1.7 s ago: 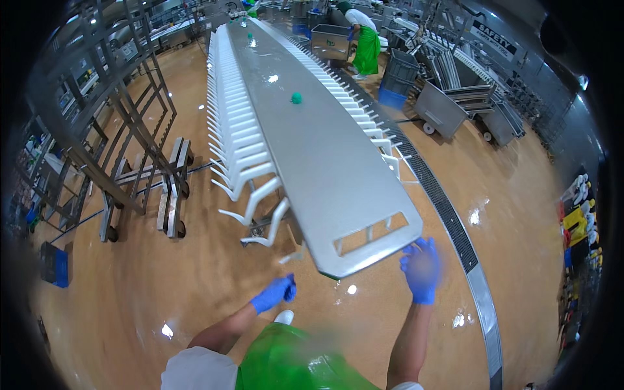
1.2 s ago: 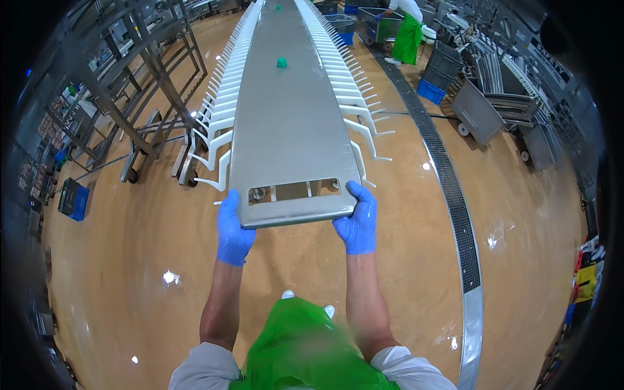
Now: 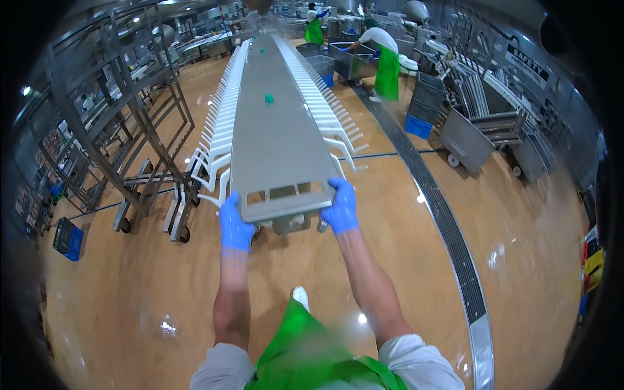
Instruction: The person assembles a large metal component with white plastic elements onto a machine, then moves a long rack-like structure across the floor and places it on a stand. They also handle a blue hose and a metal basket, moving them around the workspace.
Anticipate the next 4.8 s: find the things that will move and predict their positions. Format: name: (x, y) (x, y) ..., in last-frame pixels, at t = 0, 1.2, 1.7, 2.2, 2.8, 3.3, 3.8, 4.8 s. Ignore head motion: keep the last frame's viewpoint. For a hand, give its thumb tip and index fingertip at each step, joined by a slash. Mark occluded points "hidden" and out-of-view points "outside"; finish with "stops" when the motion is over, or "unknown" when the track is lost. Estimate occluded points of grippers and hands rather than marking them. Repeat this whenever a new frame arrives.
long steel conveyor with white hooks: (268, 93) (275, 78) (278, 76) (279, 75) (295, 76) (287, 68) (238, 83) (238, 83)
left hand: (235, 193)/(244, 187) (257, 202)/(243, 195) (243, 161)/(250, 157) (242, 174)/(248, 169) (232, 169)/(234, 163) (219, 183)/(212, 190) (271, 117)/(257, 123) (328, 86)/(326, 92)
right hand: (331, 178)/(324, 171) (344, 177)/(340, 169) (319, 149)/(315, 146) (329, 159)/(326, 156) (309, 157)/(310, 158) (326, 194)/(323, 199) (395, 163)/(396, 168) (417, 158)/(418, 159)

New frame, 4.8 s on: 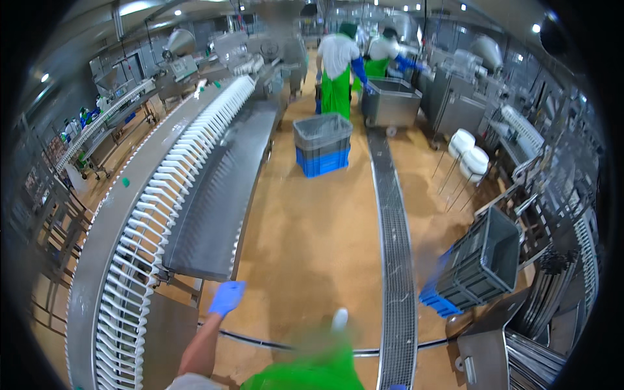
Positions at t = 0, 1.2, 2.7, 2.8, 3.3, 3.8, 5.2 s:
clear hinged machine cover: (230, 47) (230, 47) (230, 47) (230, 47) (230, 47) (230, 47) (207, 57)
left hand: (244, 288)/(240, 297) (271, 191)/(270, 197) (286, 156)/(288, 162) (287, 149)/(288, 155) (277, 113)/(276, 118) (278, 129)/(284, 130) (207, 41)/(202, 40)
right hand: (388, 389)/(391, 389) (345, 175)/(348, 179) (257, 74)/(258, 75) (257, 78)/(258, 78) (261, 83)/(258, 80) (266, 82)/(260, 79) (315, 100)/(317, 104)

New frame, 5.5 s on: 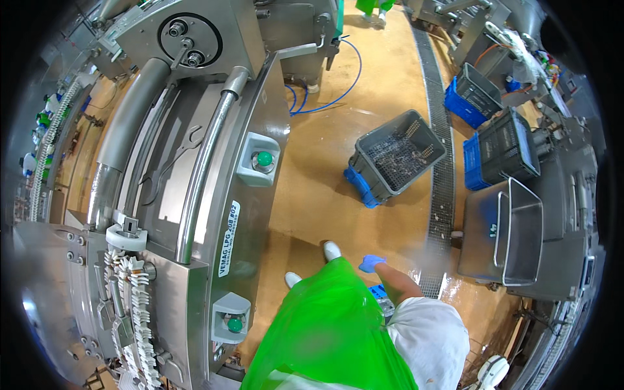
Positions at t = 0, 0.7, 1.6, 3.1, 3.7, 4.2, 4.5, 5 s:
clear hinged machine cover: (64, 295) (142, 327) hidden hidden hidden hidden hidden hidden
gray perforated crate: (398, 154) (398, 154) (398, 154) (398, 154) (451, 177) (451, 145) (462, 154) (462, 154)
blue plastic base crate: (362, 186) (362, 186) (362, 186) (362, 186) (414, 159) (419, 111) (433, 183) (433, 183)
blue water hose: (346, 93) (346, 93) (346, 93) (346, 93) (346, 93) (355, 71) (352, 81) (350, 87)
right hand: (358, 267)/(362, 264) (373, 196)/(374, 198) (384, 277)/(382, 282) (360, 208)/(358, 213) (465, 175)/(464, 176) (439, 97)/(440, 105) (446, 107)/(449, 118) (422, 64)/(424, 69)

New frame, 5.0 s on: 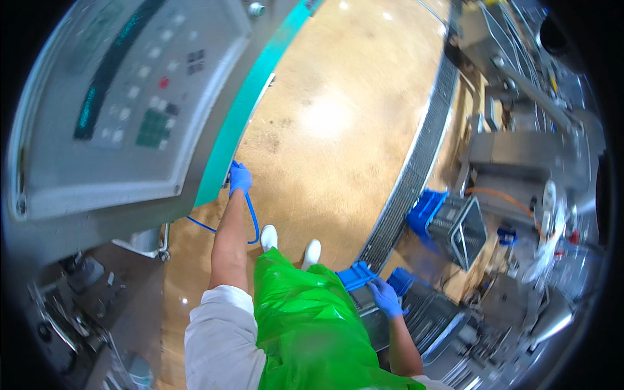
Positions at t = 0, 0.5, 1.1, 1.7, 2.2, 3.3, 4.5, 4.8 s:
blue water hose: (255, 229) (267, 215) (297, 279) (406, 214) (431, 253) (470, 231) (481, 249) (472, 262)
small white ring part: hidden hidden hidden hidden hidden (452, 216) (476, 213) (478, 229)
left hand: (244, 176)/(239, 176) (238, 168)/(231, 171) (326, 222)/(317, 226) (407, 222)/(395, 226) (447, 253)/(435, 250) (452, 218)/(451, 213) (478, 214)/(477, 214) (483, 224)/(480, 227)
right hand: (368, 284)/(370, 281) (238, 141)/(236, 145) (267, 151)/(263, 150) (418, 200)/(407, 210) (426, 249)/(427, 247) (467, 233)/(465, 235) (493, 234)/(490, 235) (488, 243)/(484, 245)

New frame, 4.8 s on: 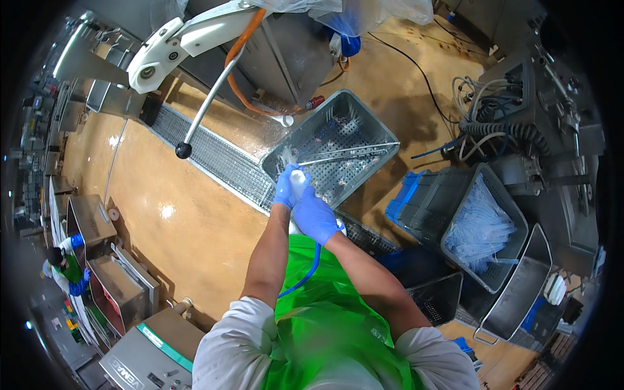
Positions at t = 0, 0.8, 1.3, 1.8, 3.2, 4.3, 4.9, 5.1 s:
blue water hose: (312, 271) (322, 273) (322, 273) (309, 330) outside outside outside outside
small white ring part: (297, 177) (293, 182) (272, 204) (242, 308) outside hidden hidden hidden
left hand: (291, 163)/(298, 167) (283, 169)/(293, 171) (284, 206)/(282, 205) (238, 307)/(235, 304) outside outside outside outside
right hand: (300, 205)/(310, 198) (306, 207)/(313, 199) (283, 225)/(288, 212) (247, 324)/(243, 318) outside outside outside outside

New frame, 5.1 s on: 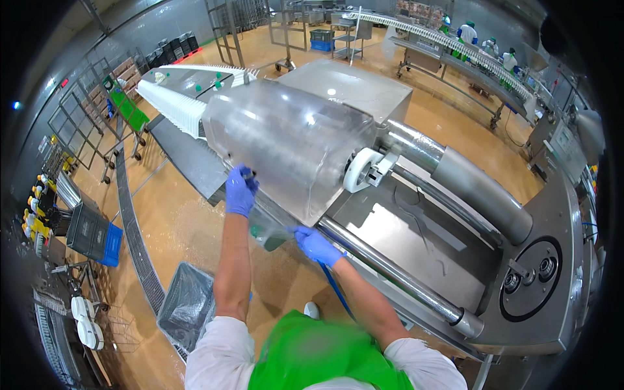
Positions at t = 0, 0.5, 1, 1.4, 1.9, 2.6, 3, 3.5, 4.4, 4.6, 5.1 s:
clear hinged machine cover: (283, 144) (289, 112) (305, 119) (285, 128) (266, 127) (299, 151) (299, 151) hidden hidden hidden hidden
blue water hose: (336, 290) (312, 240) (321, 244) (316, 257) (317, 239) (335, 338) (379, 353) outside outside outside hidden
left hand: (240, 161)/(245, 164) (234, 117)/(237, 124) (267, 198)/(298, 182) (296, 188)/(311, 181) (305, 174)/(308, 181) (279, 177)/(285, 200) (341, 219)/(340, 226) outside outside unknown
right hand: (296, 235)/(289, 230) (313, 148)/(303, 142) (314, 138)/(298, 127) (309, 150)/(301, 143) (316, 166)/(300, 161) (349, 279)/(350, 263) (442, 304)/(447, 293) outside outside outside unknown

